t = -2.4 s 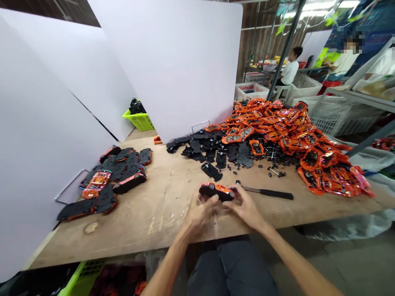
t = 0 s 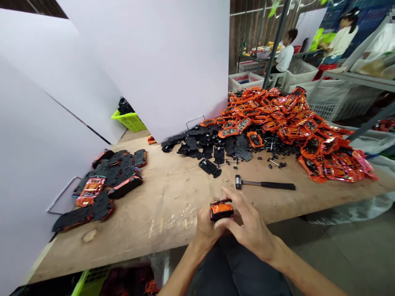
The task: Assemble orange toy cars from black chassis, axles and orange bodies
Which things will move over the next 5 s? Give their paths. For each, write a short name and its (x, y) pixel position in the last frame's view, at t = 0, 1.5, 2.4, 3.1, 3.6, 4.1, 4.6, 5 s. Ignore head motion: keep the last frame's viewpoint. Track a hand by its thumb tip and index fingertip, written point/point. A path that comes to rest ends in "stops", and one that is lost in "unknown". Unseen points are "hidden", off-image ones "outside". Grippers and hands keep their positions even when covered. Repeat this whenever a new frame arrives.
assembled orange toy car: (222, 210) (87, 178) hidden hidden hidden hidden hidden hidden
black car chassis: (210, 168) (210, 168) (212, 175) (214, 192) (212, 194) (217, 194) (214, 194) (213, 197)
orange car body: (255, 139) (255, 139) (255, 139) (255, 139) (255, 139) (256, 139) (254, 176) (260, 180)
metal axle with black wheels: hidden hidden (228, 173) (220, 188) (209, 194) hidden hidden hidden
left hand: (230, 215)/(225, 210) (99, 168)/(101, 177) (207, 161)/(205, 166) (217, 192)/(219, 186) (208, 184)/(205, 190) (212, 187)/(202, 187) (208, 189)/(202, 193) (207, 191)/(201, 195)

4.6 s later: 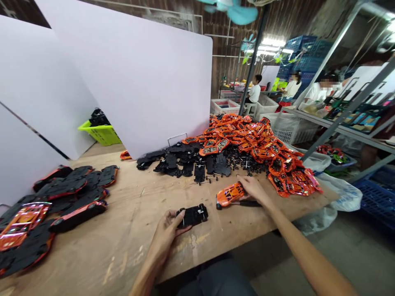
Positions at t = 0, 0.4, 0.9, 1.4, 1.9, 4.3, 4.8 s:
black car chassis: (192, 216) (191, 220) (183, 224) (183, 229) (183, 228) hidden hidden
orange car body: (231, 194) (237, 199) (196, 213) (190, 218) (186, 221) hidden hidden
left hand: (186, 211)/(179, 216) (185, 214)/(178, 218) (172, 205)/(184, 216) (182, 212)/(178, 219) (182, 212)/(177, 221) unknown
right hand: (237, 175)/(237, 184) (239, 186)/(239, 182) (201, 223)/(196, 204) (190, 231)/(186, 212) (190, 234)/(186, 212) unknown

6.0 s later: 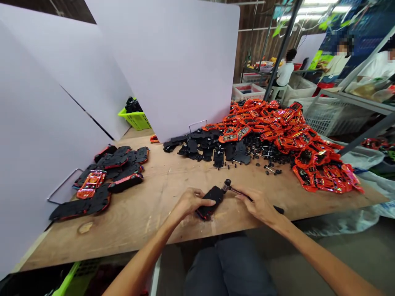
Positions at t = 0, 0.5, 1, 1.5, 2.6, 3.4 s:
small black-handled mallet: (248, 197) (238, 193) (242, 186) (241, 184) (251, 188) (251, 188)
black car chassis: (210, 202) (208, 193) (209, 192) (209, 192) (207, 203) (212, 207)
orange car body: (205, 215) hidden hidden hidden (208, 197) (212, 201)
left hand: (216, 203)/(206, 200) (206, 190)/(210, 184) (206, 190)/(208, 184) (205, 189)/(208, 184) (211, 204)/(207, 194) (207, 209)/(207, 203)
right hand: (240, 195)/(231, 188) (230, 190)/(219, 184) (232, 187)/(222, 179) (231, 183)/(223, 176) (220, 206)/(222, 198) (224, 203)/(224, 198)

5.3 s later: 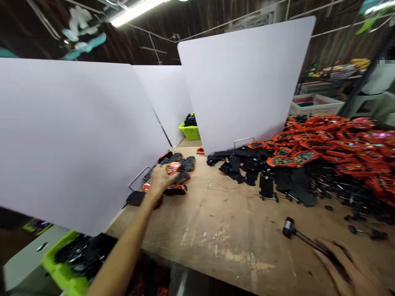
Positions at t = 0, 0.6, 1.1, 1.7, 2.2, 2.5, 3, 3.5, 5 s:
orange car body: (172, 168) (167, 174) stops
black car chassis: hidden (219, 156) (261, 230) (253, 231) (245, 241) (244, 244) (237, 248) (237, 246) (273, 243)
orange car body: (281, 161) (281, 161) (281, 161) (282, 161) (265, 210) (251, 205) (245, 239) (242, 240) (268, 246)
metal axle with black wheels: hidden (269, 198) (258, 227) (244, 226) (237, 235) hidden hidden hidden hidden
left hand: (179, 175)/(173, 171) (223, 158)/(220, 160) (255, 218)/(252, 224) (249, 221)/(244, 223) (242, 230)/(234, 224) (242, 234)/(235, 233) (231, 222)/(236, 235) (239, 232)/(232, 234) (282, 257)/(273, 244)
right hand: (329, 261)/(319, 246) (267, 198)/(275, 194) (260, 235)/(264, 207) (284, 165)/(281, 154) (266, 201)/(261, 201) (251, 209)/(250, 199) (242, 254)/(241, 232) (240, 256)/(239, 230) (282, 253)/(285, 237)

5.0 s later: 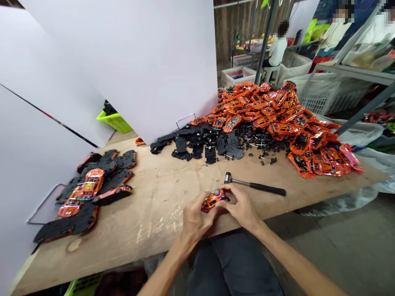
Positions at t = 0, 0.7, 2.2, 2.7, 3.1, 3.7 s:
small black-handled mallet: (254, 186) (254, 186) (228, 189) (235, 188) (239, 190) (248, 190)
black car chassis: (213, 197) (216, 203) (203, 197) stops
orange car body: (213, 201) (210, 205) (190, 208) (191, 207) (194, 208) (195, 192)
left hand: (220, 204)/(214, 198) (212, 203)/(214, 205) (205, 194)/(197, 196) (204, 194)/(198, 194) (205, 194)/(197, 195) (201, 200)/(197, 188)
right hand: (218, 202)/(221, 189) (218, 206)/(218, 201) (226, 187)/(210, 181) (228, 186)/(214, 180) (231, 187)/(219, 181) (213, 203)/(214, 193)

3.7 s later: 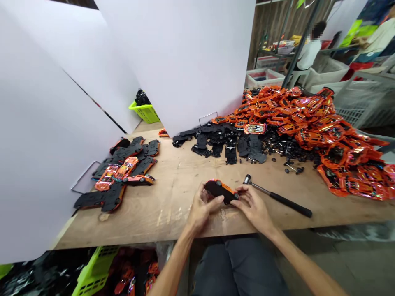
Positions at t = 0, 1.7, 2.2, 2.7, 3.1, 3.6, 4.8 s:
black car chassis: (220, 193) (123, 160) stops
black car chassis: hidden hidden (214, 156) (215, 178) (218, 180) (219, 185) (221, 199)
orange car body: (255, 128) (255, 128) (255, 128) (255, 128) (255, 128) (255, 128) (273, 165)
metal axle with black wheels: hidden hidden (249, 159) (246, 162) (227, 165) hidden hidden
right hand: (235, 201)/(236, 192) (239, 164)/(236, 162) (256, 161)/(258, 160) (248, 165)/(249, 163) (229, 179)/(229, 161) (217, 195)/(213, 171) (279, 170)/(274, 157)

